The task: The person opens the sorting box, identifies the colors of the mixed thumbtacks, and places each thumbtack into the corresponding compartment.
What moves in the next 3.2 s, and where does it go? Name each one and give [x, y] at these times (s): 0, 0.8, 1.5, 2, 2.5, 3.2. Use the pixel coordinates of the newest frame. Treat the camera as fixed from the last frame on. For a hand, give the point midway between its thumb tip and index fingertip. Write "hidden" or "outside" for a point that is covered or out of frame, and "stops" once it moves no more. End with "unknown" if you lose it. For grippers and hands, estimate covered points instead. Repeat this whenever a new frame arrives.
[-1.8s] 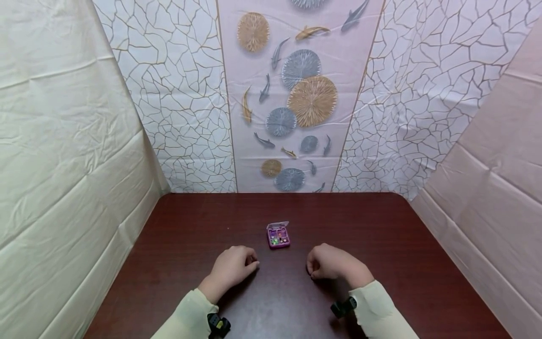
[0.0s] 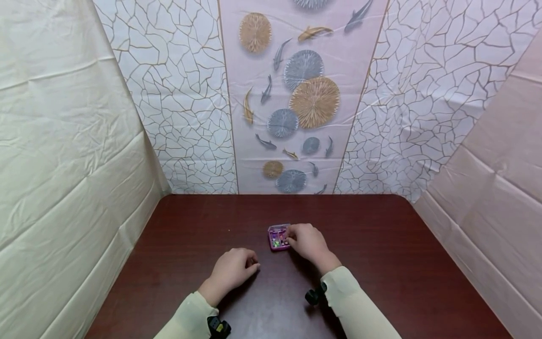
left hand: [265, 264] [268, 237] [277, 222] [278, 224] [277, 228] [277, 245]

